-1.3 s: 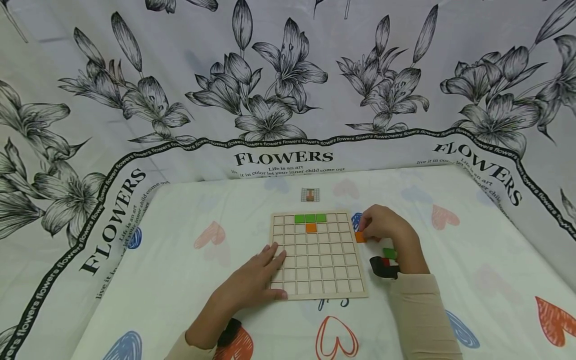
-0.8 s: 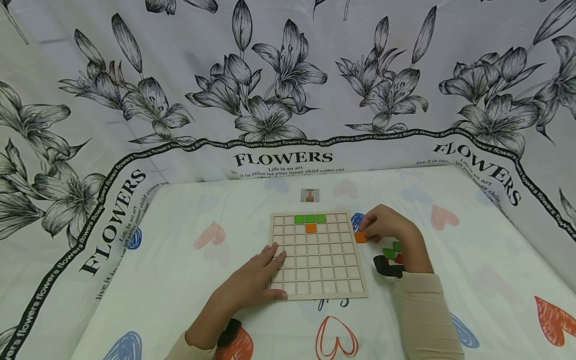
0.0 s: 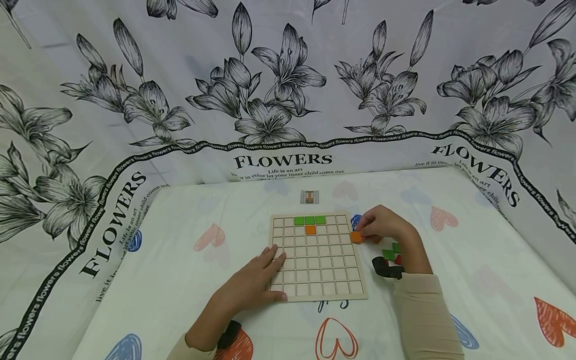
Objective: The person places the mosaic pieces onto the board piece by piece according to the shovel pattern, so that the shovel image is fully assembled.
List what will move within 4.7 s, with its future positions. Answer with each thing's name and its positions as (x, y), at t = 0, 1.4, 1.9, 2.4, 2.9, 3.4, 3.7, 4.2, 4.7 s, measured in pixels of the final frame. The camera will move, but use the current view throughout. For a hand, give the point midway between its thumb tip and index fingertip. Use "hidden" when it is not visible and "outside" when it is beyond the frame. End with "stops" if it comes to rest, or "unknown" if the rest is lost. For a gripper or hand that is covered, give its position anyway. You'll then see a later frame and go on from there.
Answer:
orange square tile: (356, 237) (332, 241) (324, 239) (314, 240) stops
right hand: (353, 234) (329, 237) (321, 236) (312, 236) (308, 237) (307, 240) (318, 239) (361, 225) (362, 229)

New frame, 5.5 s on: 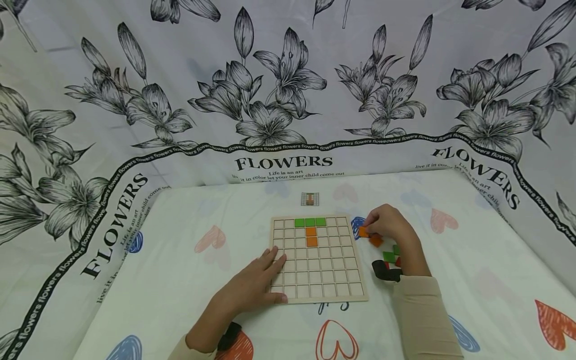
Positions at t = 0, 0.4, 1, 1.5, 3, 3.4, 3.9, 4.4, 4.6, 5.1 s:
orange square tile: (364, 232) (359, 233) (358, 233) (351, 235) (315, 246) (312, 248) stops
right hand: (360, 231) (357, 231) (356, 231) (348, 234) (311, 244) (308, 245) (307, 250) (330, 240) (345, 237) (368, 241)

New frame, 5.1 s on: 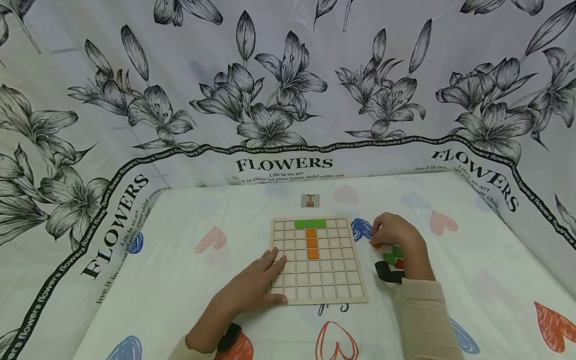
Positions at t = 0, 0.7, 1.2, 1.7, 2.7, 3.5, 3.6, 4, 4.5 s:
orange square tile: (376, 243) (371, 244) (355, 261) (348, 264) (323, 266) (307, 266) (305, 266) stops
right hand: (368, 242) (365, 244) (351, 260) (344, 262) (318, 263) (303, 264) (302, 264) (298, 269) (304, 270)

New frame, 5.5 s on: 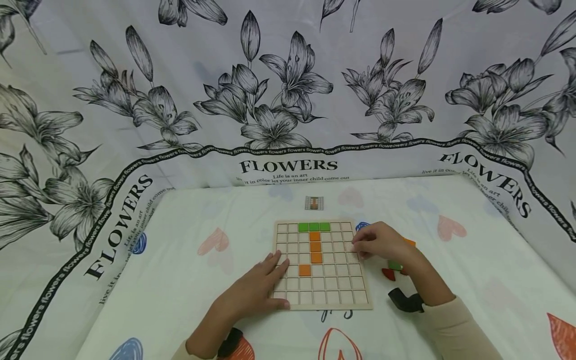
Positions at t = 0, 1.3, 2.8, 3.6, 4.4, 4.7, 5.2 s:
orange square tile: hidden (385, 243) (368, 251) (363, 254) (350, 262) (346, 264) (339, 264)
right hand: (348, 248) (381, 243) (365, 250) (359, 251) (346, 259) (342, 261) (335, 262)

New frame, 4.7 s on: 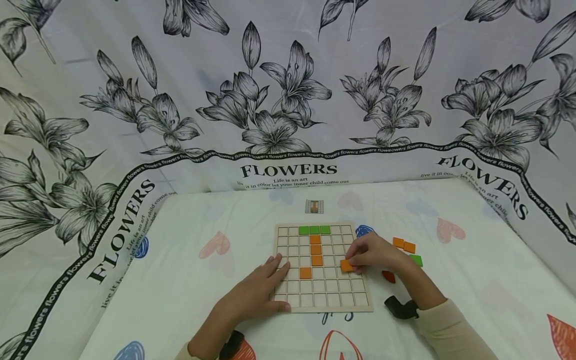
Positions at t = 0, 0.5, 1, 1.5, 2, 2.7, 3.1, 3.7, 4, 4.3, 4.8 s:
orange square tile: (347, 266) (339, 266) (332, 268) (323, 270) (319, 272) stops
orange square tile: (399, 243) (399, 243) (399, 243) (399, 243) (399, 243) (399, 243) (398, 243) (397, 242) (395, 243) (392, 244) (383, 247)
right hand: (342, 263) (335, 264) (328, 265) (319, 267) (317, 269) (338, 254) (386, 242) (392, 246) (391, 244) (388, 243) (379, 245)

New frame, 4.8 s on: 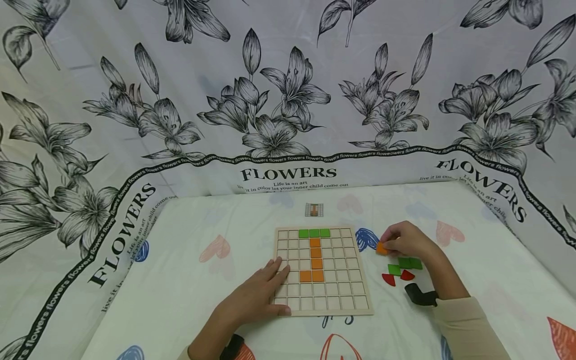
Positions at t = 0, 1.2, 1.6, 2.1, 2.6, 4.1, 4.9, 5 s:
orange square tile: (383, 249) (367, 255) (363, 256) (357, 259) (350, 263) (331, 274) stops
right hand: (379, 248) (362, 254) (358, 256) (352, 258) (344, 261) (323, 273) (323, 277) (323, 278)

